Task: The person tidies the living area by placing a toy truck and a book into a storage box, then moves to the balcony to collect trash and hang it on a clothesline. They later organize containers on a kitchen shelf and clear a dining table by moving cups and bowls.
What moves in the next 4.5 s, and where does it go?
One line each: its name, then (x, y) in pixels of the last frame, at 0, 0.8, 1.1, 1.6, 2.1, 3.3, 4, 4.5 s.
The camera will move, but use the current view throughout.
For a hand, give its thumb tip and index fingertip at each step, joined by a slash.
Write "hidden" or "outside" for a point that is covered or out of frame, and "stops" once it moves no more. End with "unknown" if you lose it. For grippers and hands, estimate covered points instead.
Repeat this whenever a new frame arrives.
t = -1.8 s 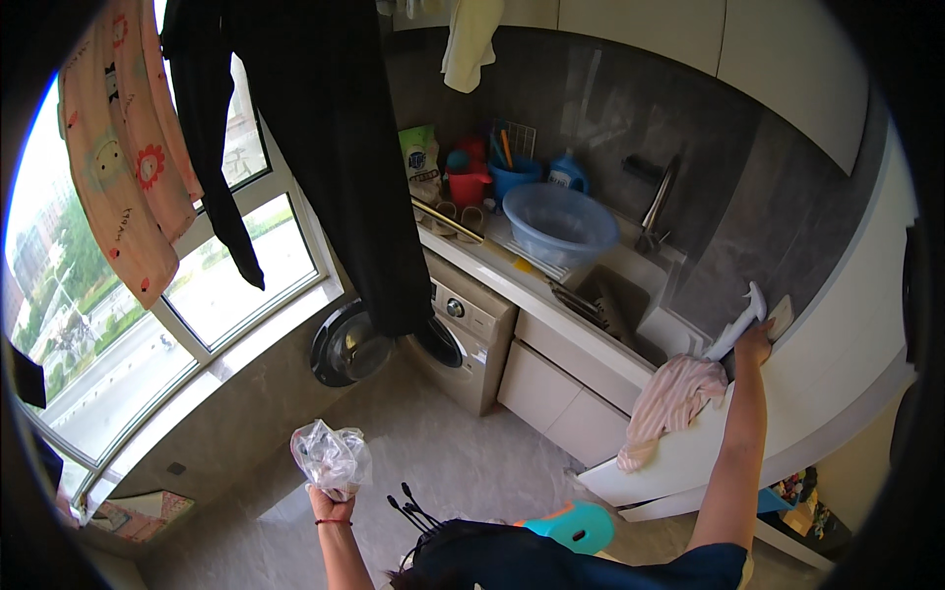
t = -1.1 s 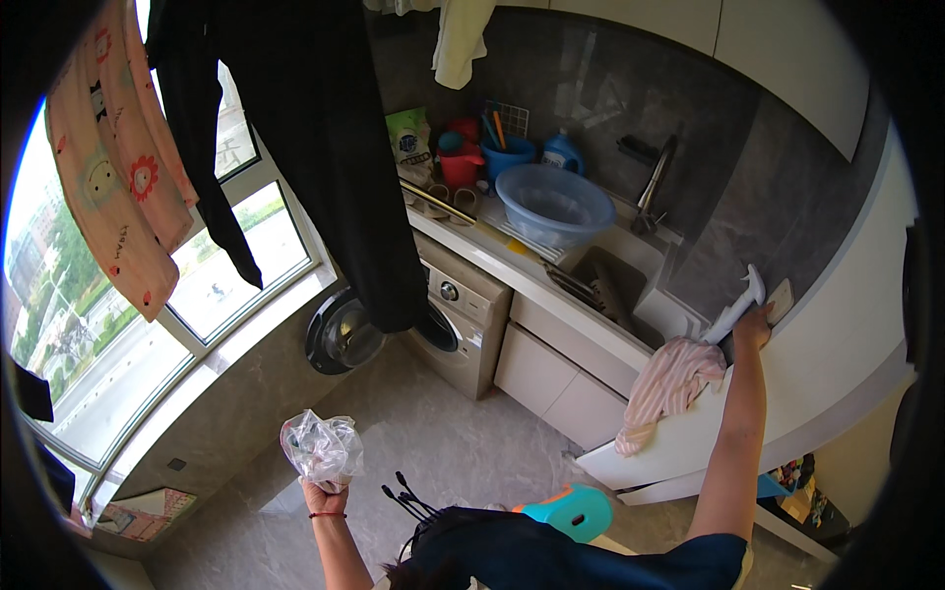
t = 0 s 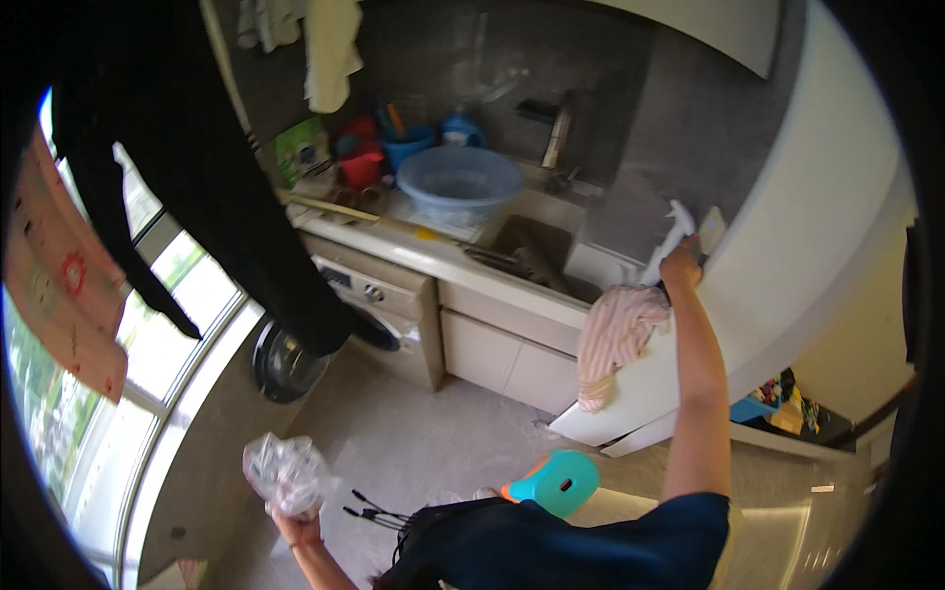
clear plastic bag: (288, 473) (379, 397) (424, 392) (461, 212) (379, 165) (370, 163) stops
beige striped socks: hidden (358, 430) (326, 455) (290, 440) (337, 398) (365, 251) (366, 209) (373, 212)
left hand: (280, 486)/(283, 469) (387, 423)/(379, 408) (345, 445)/(350, 433) (299, 423)/(305, 407) (355, 351)/(350, 335) (376, 278)/(377, 268) (354, 250)/(346, 237) (349, 253)/(339, 234)
right hand: (667, 258)/(695, 235) (394, 407)/(393, 392) (435, 389)/(433, 375) (468, 223)/(472, 220) (392, 168)/(406, 155) (349, 201)/(335, 197) (358, 152)/(349, 146) (378, 145)/(369, 142)

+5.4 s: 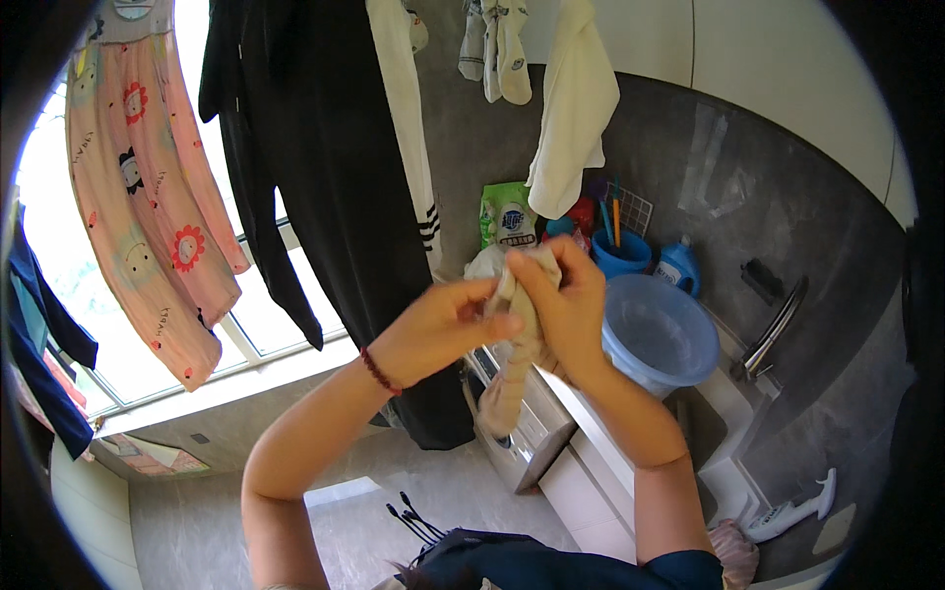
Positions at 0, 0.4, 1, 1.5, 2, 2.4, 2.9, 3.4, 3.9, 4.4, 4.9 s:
beige striped socks: (520, 332) (431, 84) (404, 68) (408, 72) (453, 105) stops
left hand: (506, 301)/(519, 299) (445, 33)/(437, 22) (407, 5)/outside outside (444, 47)/(416, 20) (375, 493)/(383, 486) (363, 487)/(369, 477) (383, 485)/(390, 477) (373, 501)/(381, 496) (361, 507)/(367, 497) (371, 501)/(378, 489)
right hand: (515, 258)/(524, 270) outside outside outside outside (724, 394)/(711, 378) (747, 483)/(786, 480) (798, 532)/(833, 522) (809, 530)/(837, 523) (811, 525)/(838, 519) (662, 467)/(662, 455)

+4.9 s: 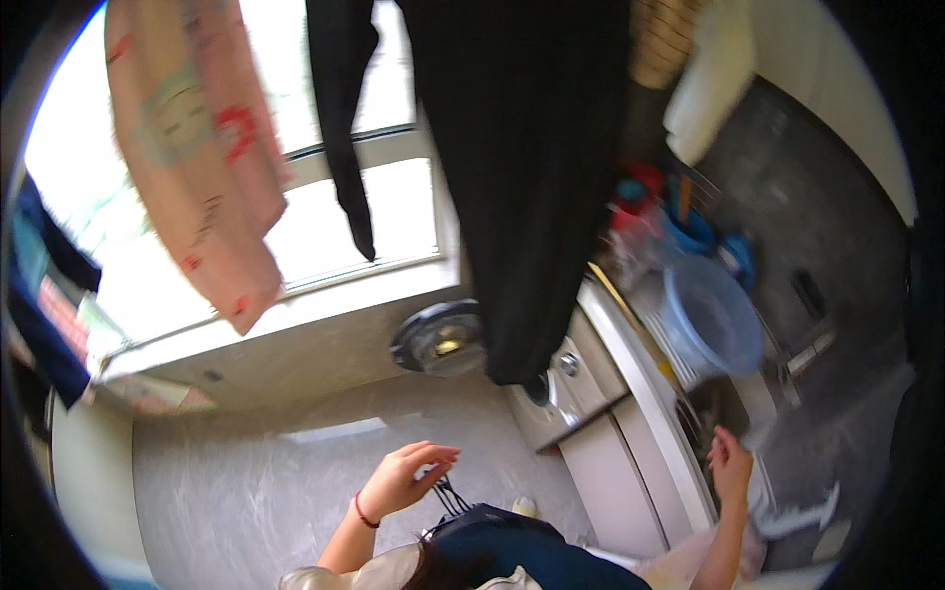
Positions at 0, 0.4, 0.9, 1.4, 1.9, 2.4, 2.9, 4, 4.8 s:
left hand: (446, 469)/(457, 456) (379, 511)/(377, 498) (365, 589)/(358, 579) outside outside unknown
right hand: (716, 445)/(717, 433) (498, 463)/(490, 450) (471, 489)/(452, 475) (408, 576)/(386, 569) outside outside unknown

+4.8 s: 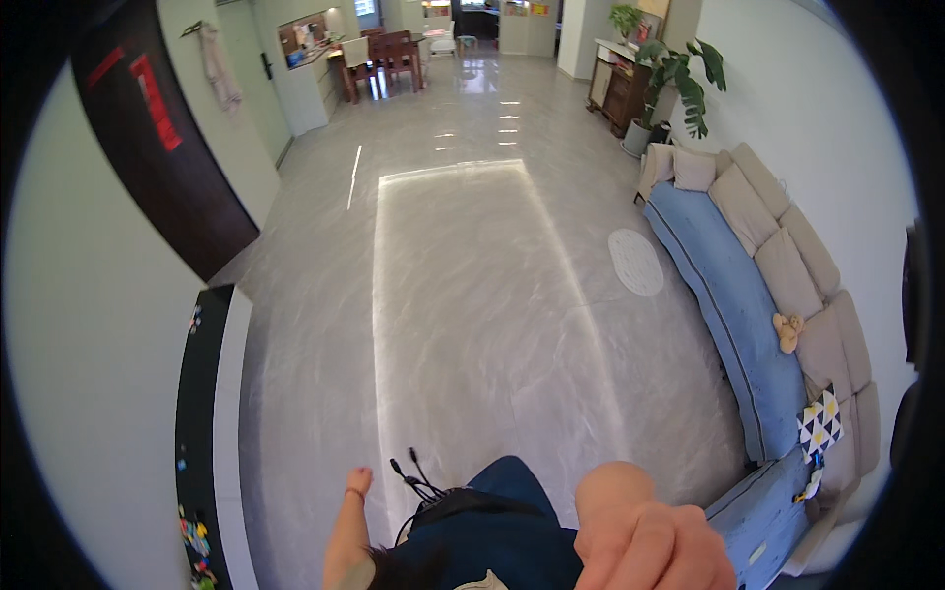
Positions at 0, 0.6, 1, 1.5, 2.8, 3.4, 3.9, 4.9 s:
left hand: (369, 469)/(371, 474) (401, 410)/(399, 416) (394, 216)/(395, 221) (405, 194)/(403, 198) (380, 136)/(379, 140) (337, 81)/(337, 84) (318, 31)/(316, 35) (305, 11)/(304, 13)
right hand: outside (526, 56)/(524, 54) (515, 186)/(519, 190) (536, 195)/(541, 199) (446, 83)/(446, 84) (426, 83)/(428, 85) (388, 61)/(389, 62) (336, 10)/(334, 8)

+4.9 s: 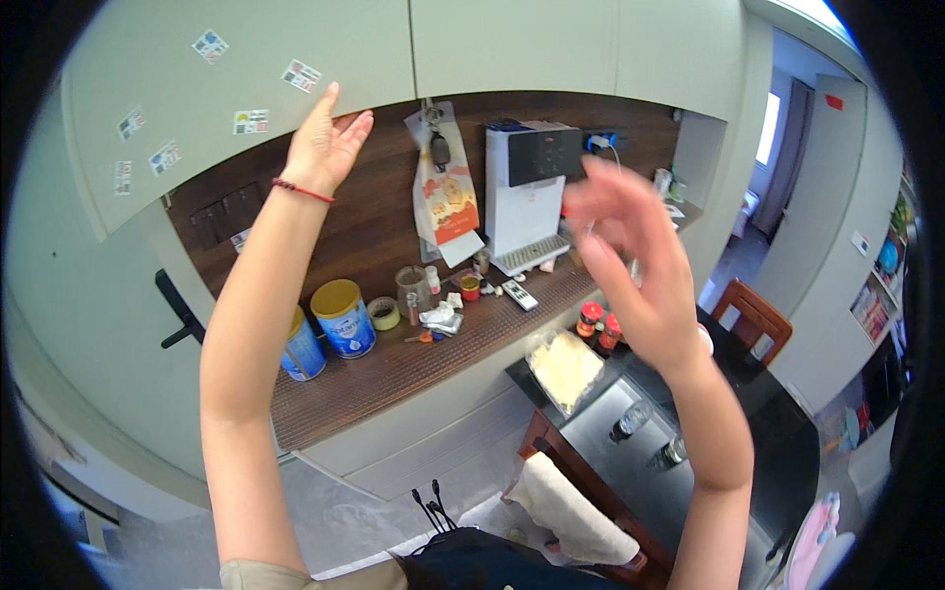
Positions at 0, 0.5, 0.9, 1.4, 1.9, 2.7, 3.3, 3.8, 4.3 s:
cabinet door with stickers: (244, 86) (261, 52) hidden hidden (27, 229) (71, 174) stops
plain cabinet door: (514, 47) (531, 23) (512, 19) (553, 12) (712, 62) (697, 56) stops
beige cardboard box with dark red label: hidden hidden hidden (474, 52) (474, 52) (474, 51) (446, 52) (462, 44) (448, 24)
left hand: (337, 85)/(349, 94) (314, 105)/(341, 113) (105, 298)/(142, 296) unknown
right hand: (595, 245)/(598, 191) (467, 89)/(480, 93) (481, 71)/(458, 86) (565, 90)/(536, 89) (752, 155)/(750, 160) (464, 64)/(500, 49) (451, 60)/(472, 52) (470, 52)/(490, 49) (466, 38)/(480, 33)

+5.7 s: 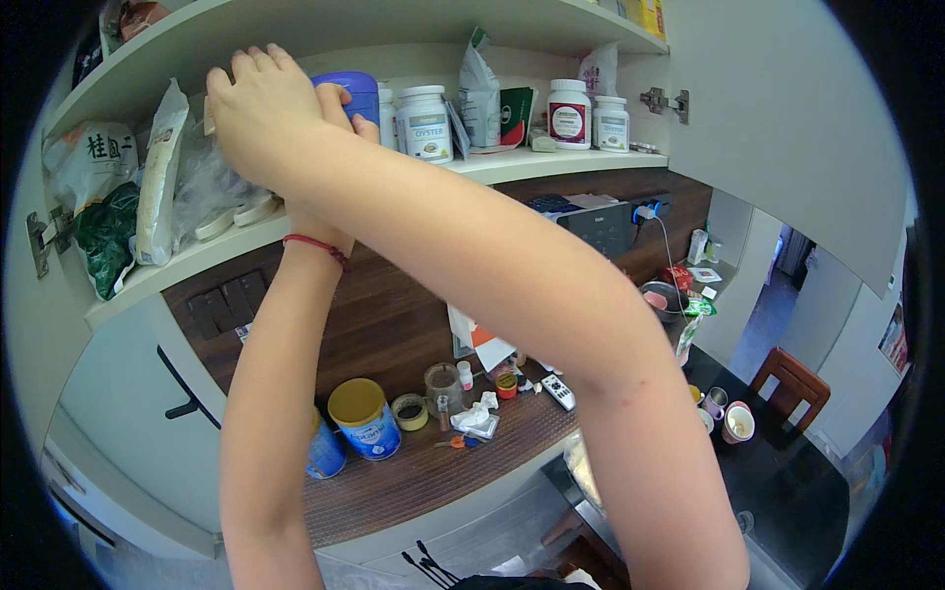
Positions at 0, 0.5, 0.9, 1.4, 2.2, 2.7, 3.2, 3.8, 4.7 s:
beige cardboard box with dark red label: (216, 112) (246, 110) stops
white Centrum bottle with red label: (569, 115) (571, 111) (571, 101) (483, 116) (474, 115) stops
small white Oyster supplement bottle: (611, 124) (611, 124) (611, 124) (611, 124) (615, 124) (612, 109) (477, 101) (466, 127) (470, 125)
left hand: (361, 117)/(343, 100) (363, 115)/(348, 98) (362, 117)/(351, 102) (364, 116)/(353, 104) (369, 117)/(358, 105) (369, 120)/(359, 108) (359, 118)/(350, 105) (372, 119)/(365, 109) (360, 123)/(356, 112)
right hand: (232, 102)/(231, 70) (557, 122)/(598, 111) (552, 120)/(597, 105) (465, 143)/(504, 118) (598, 96)/(641, 88) (596, 122)/(626, 121) (477, 120)/(498, 110) (462, 147)/(501, 131) (533, 150)/(551, 137)

